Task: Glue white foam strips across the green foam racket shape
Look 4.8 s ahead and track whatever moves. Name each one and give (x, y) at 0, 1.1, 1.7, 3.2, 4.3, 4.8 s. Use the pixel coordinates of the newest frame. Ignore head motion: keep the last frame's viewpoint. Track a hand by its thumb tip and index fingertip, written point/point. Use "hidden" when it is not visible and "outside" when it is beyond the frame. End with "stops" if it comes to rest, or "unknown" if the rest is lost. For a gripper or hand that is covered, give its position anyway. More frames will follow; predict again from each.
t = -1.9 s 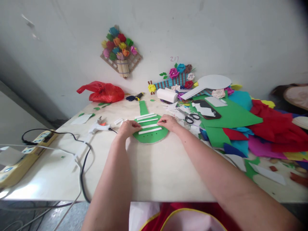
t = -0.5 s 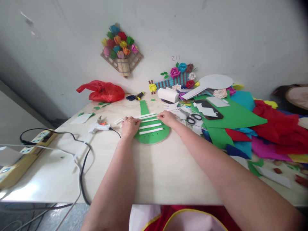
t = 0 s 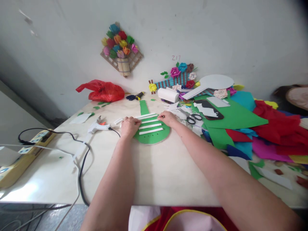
left hand: (140, 123)/(140, 122) (140, 124)/(140, 123) (132, 116)/(132, 116) (138, 118)/(136, 120) stops
right hand: (159, 119)/(158, 119) (160, 120)/(158, 120) (161, 112)/(159, 113) (157, 115)/(157, 116) (158, 117)/(157, 116) (158, 118)/(157, 117)

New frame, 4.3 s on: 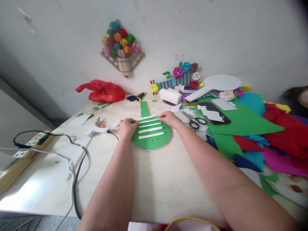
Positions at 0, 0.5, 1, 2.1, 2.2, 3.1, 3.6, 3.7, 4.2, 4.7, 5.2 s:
left hand: (138, 122)/(136, 123) (138, 123)/(137, 124) (138, 123)/(137, 123) (140, 122)/(137, 123) (140, 122)/(137, 123) (134, 121)/(136, 122) (134, 121)/(137, 121) (134, 121)/(137, 121) (134, 121)/(137, 121) (131, 120)/(133, 118) (134, 120)/(134, 121)
right hand: (159, 119)/(158, 119) (159, 121)/(159, 120) (160, 121)/(159, 120) (159, 119)/(159, 120) (159, 119)/(159, 120) (158, 114)/(157, 115) (159, 114)/(158, 115) (159, 114)/(158, 115) (159, 114)/(158, 118) (162, 113)/(161, 113) (163, 119)/(162, 119)

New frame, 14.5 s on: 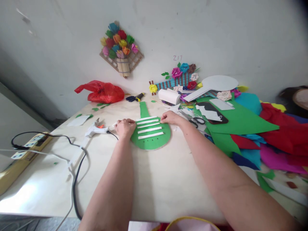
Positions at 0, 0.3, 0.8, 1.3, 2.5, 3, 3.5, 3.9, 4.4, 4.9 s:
left hand: (134, 124)/(134, 124) (134, 124)/(134, 124) (134, 124)/(134, 124) (134, 124)/(134, 123) (129, 117)/(129, 117) (136, 123)/(134, 124) (140, 132)/(138, 130) stops
right hand: (161, 123)/(161, 123) (162, 123)/(161, 123) (163, 123)/(162, 123) (164, 128)/(164, 127) stops

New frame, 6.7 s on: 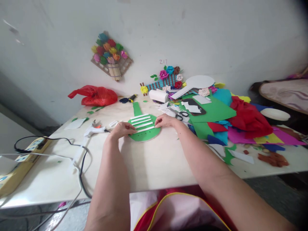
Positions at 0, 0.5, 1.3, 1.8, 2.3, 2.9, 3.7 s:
left hand: (137, 132)/(135, 130) (137, 132)/(135, 131) (136, 131)/(134, 131) (133, 125)/(132, 129) (134, 125)/(133, 129) (135, 128)/(132, 132) (136, 128)/(133, 132)
right hand: (157, 127)/(156, 126) (156, 128)/(156, 127) (156, 125)/(156, 125) (156, 123)/(157, 125) (156, 121)/(158, 123) (156, 124)/(157, 126) (155, 124)/(156, 127)

